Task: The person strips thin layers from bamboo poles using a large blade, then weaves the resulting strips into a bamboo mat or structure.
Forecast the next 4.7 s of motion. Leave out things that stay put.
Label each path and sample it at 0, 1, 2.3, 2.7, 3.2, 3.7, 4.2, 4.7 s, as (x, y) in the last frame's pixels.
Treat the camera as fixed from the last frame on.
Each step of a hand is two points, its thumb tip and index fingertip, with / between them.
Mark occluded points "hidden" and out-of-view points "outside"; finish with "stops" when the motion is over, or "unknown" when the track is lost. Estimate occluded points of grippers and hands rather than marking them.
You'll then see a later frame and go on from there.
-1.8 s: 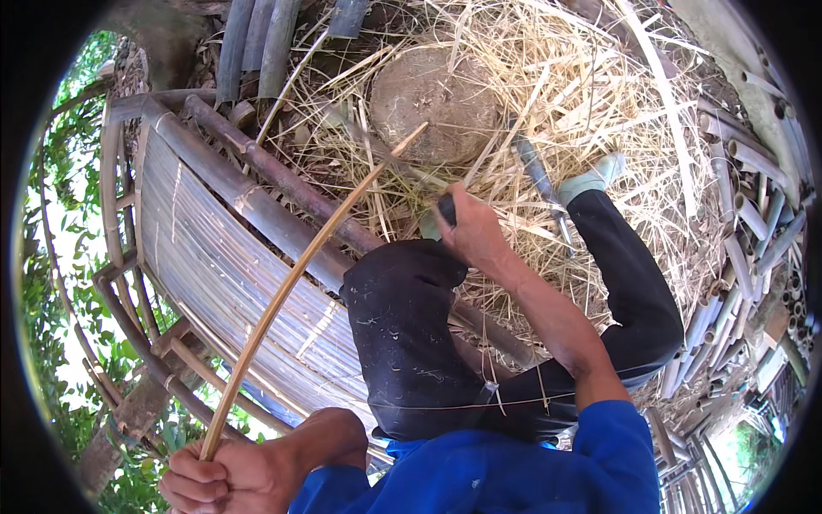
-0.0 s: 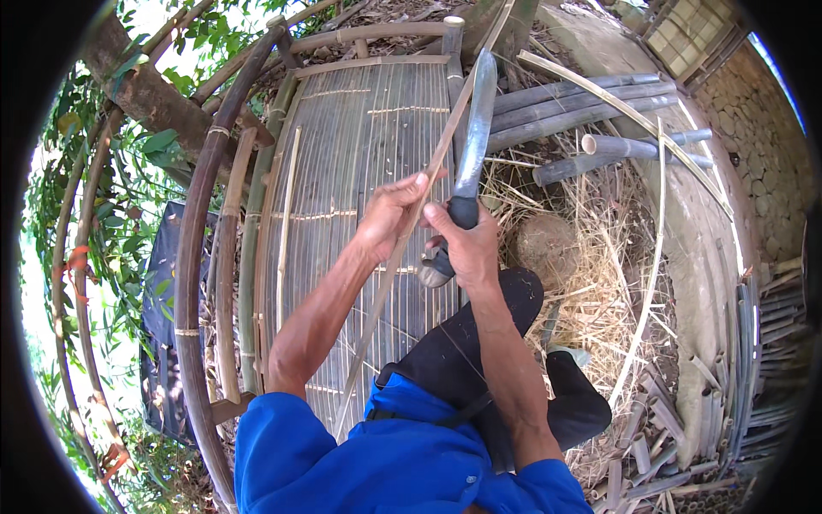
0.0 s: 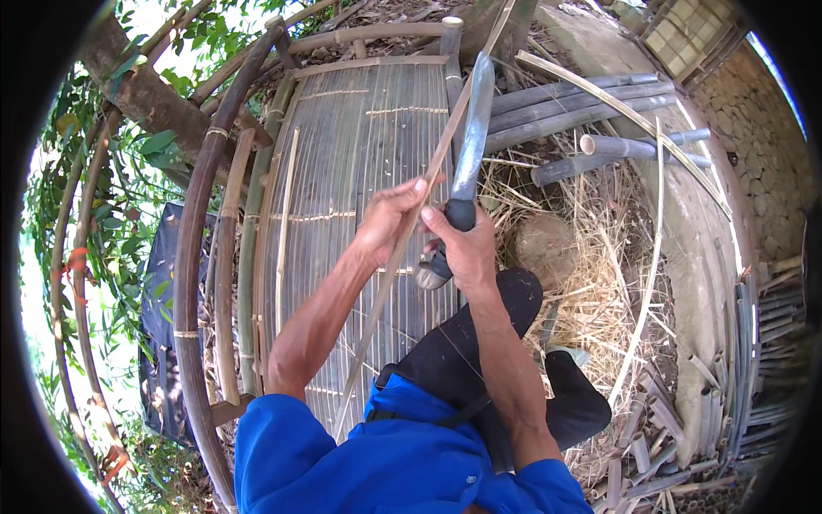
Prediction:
large knife with black handle: (470, 159) (505, 149) (494, 166) (478, 161) (477, 189) (399, 259) (390, 280) (427, 233)
long tan bamboo strip: (414, 218) (441, 226) (424, 219) (421, 216) (408, 218) (402, 239) (412, 235) (419, 249)
left hand: (417, 181)/(436, 181) (375, 335)/(384, 329) (364, 348)/(373, 344) (361, 351)/(370, 348) (339, 390)/(344, 382) (354, 216)/(349, 203) (452, 91)/(450, 93) (385, 170)/(378, 160)
right hand: (432, 207)/(439, 212) (475, 191)/(481, 189) (456, 198)/(459, 196) (441, 212)/(447, 210) (442, 214)/(442, 219) (372, 312)/(382, 303) (366, 349)/(374, 338) (392, 287)/(398, 282)

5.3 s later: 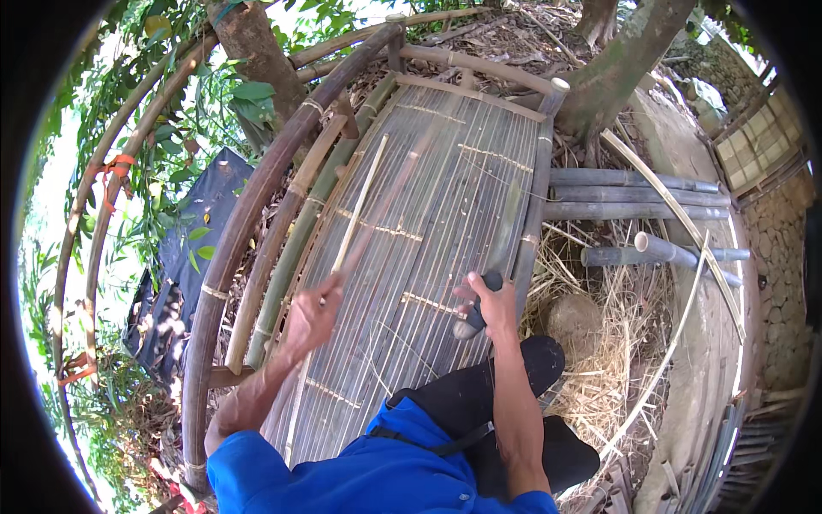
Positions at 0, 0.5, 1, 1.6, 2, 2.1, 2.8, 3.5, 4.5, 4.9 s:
large knife with black handle: (501, 247) (476, 272) (466, 282) (470, 288) (514, 292) (516, 293) (554, 312) (640, 353) (587, 391) (565, 379)
long tan bamboo strip: (349, 261) (318, 252) (292, 254) (303, 250) (304, 235) (310, 230) (302, 256) (302, 256) hidden hidden
long pale bamboo strip: (337, 267) (337, 267) (337, 267) (337, 267) (337, 267) (337, 267) (337, 267) (475, 303) (502, 295) (539, 328)
left hand: (337, 293)/(340, 282) (322, 259)/(324, 252) (294, 239)/(296, 234) (309, 242)/(308, 235) (314, 229)/(312, 220) (318, 220)/(315, 215) (319, 316)/(304, 302) (474, 323)/(467, 315) (373, 149)/(404, 196) (609, 461)/(615, 363)
right hand: (475, 271)/(473, 276) (461, 299)/(469, 301) (459, 309)/(472, 305) (457, 311)/(465, 310) (493, 330)/(500, 325) (496, 327)/(503, 321) (531, 350)/(538, 341) (608, 361)/(604, 360) (567, 402)/(584, 395) (546, 410)/(557, 405)

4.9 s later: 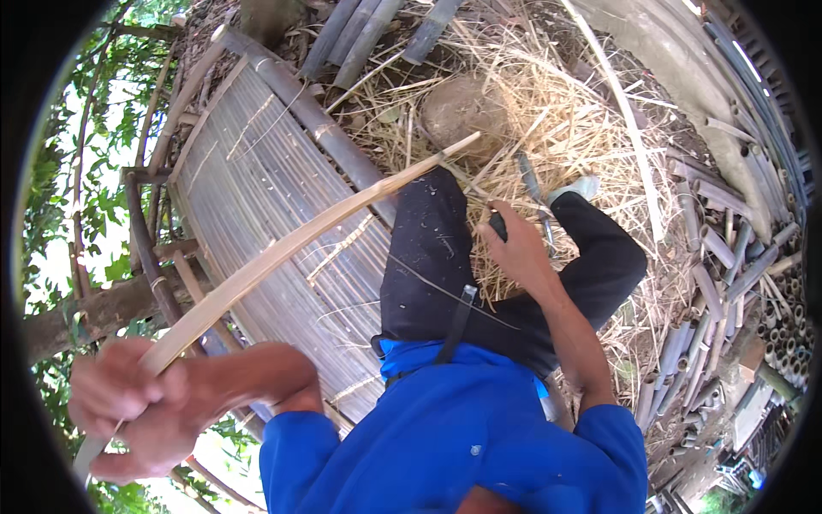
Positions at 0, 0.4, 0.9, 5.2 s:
large knife with black handle: (465, 182) (398, 206) (427, 193) (481, 118)
long pale bamboo strip: (315, 229) (375, 238) (378, 231) hidden
left hand: (107, 469)/(112, 425) (234, 493)/(261, 380) (238, 487)/(269, 391) unknown
right hand: (483, 228)/(493, 207) (457, 260)/(476, 224) (466, 237)/(482, 222) (488, 151)/(500, 148)

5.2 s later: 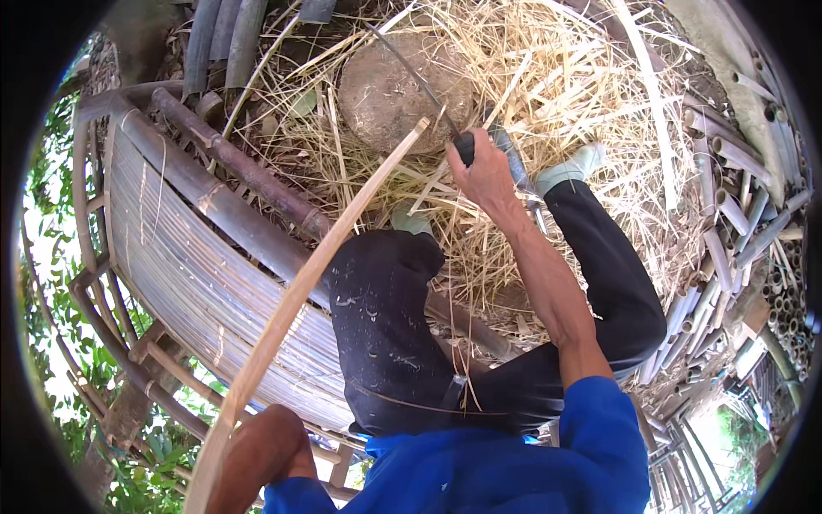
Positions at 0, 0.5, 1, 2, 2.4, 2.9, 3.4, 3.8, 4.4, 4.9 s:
large knife with black handle: (430, 96) (430, 133) (423, 115) (314, 411) (271, 377) (306, 272) (450, 127) (331, 347) (269, 428) (252, 403)
long pale bamboo strip: hidden hidden hidden outside outside (234, 431) (209, 402) outside outside (270, 505)
right hand: (448, 149)/(465, 140) (434, 162)/(451, 148) (449, 164)/(463, 147) (387, 436)/(382, 430) (382, 436)/(378, 436) (413, 300)/(416, 288) (474, 186)/(482, 170) (388, 389)/(401, 374) (393, 441)/(398, 435) (384, 446)/(382, 440)

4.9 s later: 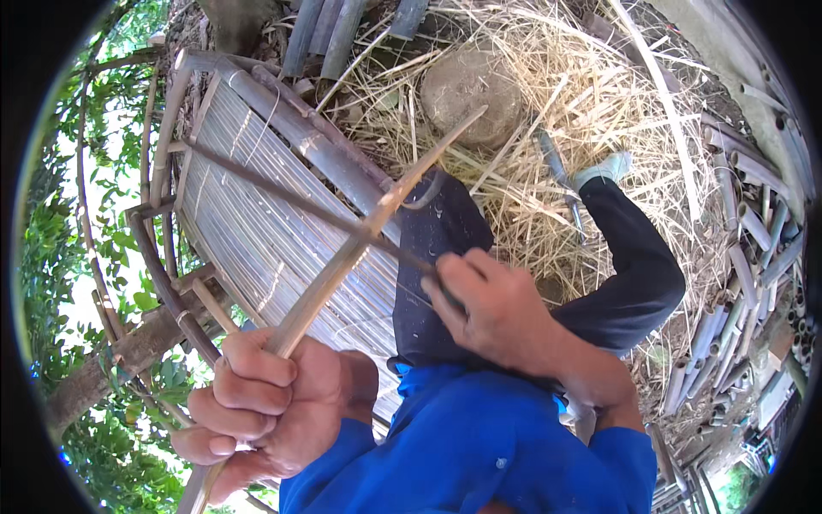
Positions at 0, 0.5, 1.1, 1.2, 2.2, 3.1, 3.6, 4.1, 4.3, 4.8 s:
large knife with black handle: (340, 225) (421, 176) (530, 141) (530, 140) (454, 165) (365, 224) (393, 190) (521, 135) (527, 125) (616, 56)
long pale bamboo strip: (331, 275) (339, 269) (315, 233) (313, 235) (332, 231) (322, 271) (347, 247) (360, 174) (276, 65) (191, 27)
left hand: (220, 507)/(245, 459) (222, 504)/(246, 453) (159, 447)/(179, 401) (158, 444)/(173, 395) (177, 448)/(134, 424) (214, 495)/(214, 433) (223, 504)/(226, 444) (145, 443)/(149, 383) (394, 54)/(356, 17) (217, 52)/(233, 24)
right hand: (438, 297)/(439, 280) (469, 230)/(474, 220) (538, 182)/(540, 171) (538, 184)/(541, 173) (479, 188)/(485, 181) (451, 267)/(461, 258) (461, 227)/(473, 222) (515, 167)/(523, 158) (524, 153)/(536, 151) (614, 122)/(623, 141)

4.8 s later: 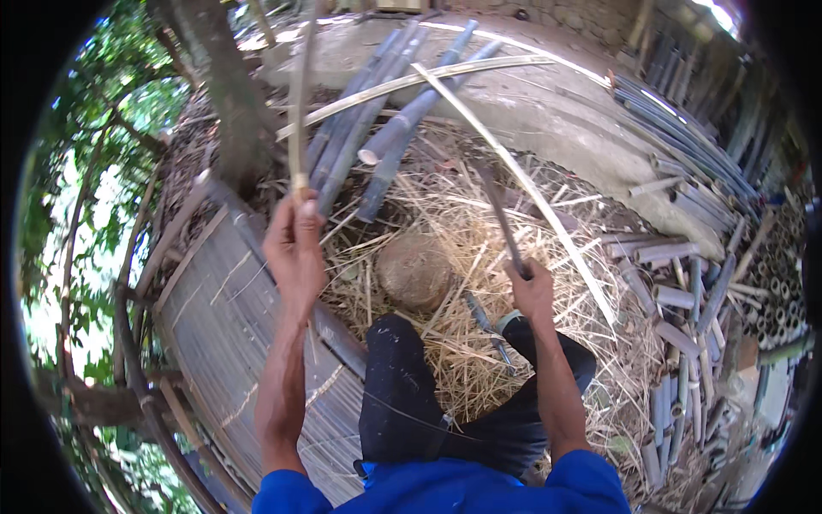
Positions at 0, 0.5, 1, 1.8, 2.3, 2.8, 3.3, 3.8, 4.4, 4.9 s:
large knife with black handle: (502, 221) (428, 234) (415, 272) (417, 325) (543, 207) (410, 344) (524, 230) (431, 309) (471, 259) (555, 250)
long pale bamboo strip: (299, 180) (388, 281) (407, 299) (425, 332) (435, 365) (406, 346) (428, 357) (402, 352) (414, 355) (304, 307)
left hand: (312, 203)/(316, 191) (390, 302)/(397, 285) (410, 331)/(416, 317) (419, 369)/(429, 354) (390, 445)/(399, 443) (405, 361)/(415, 363) (398, 427)/(404, 417) (403, 379)/(408, 369) (394, 416)/(399, 409) (305, 328)/(294, 324)
right hand: (504, 263)/(515, 275) (458, 277)/(481, 282) (438, 298)/(471, 287) (446, 347)/(475, 338) (545, 225)/(557, 241) (439, 361)/(469, 353) (535, 261)/(546, 276) (458, 339)/(476, 335) (496, 284)/(510, 292) (545, 238)/(536, 248)

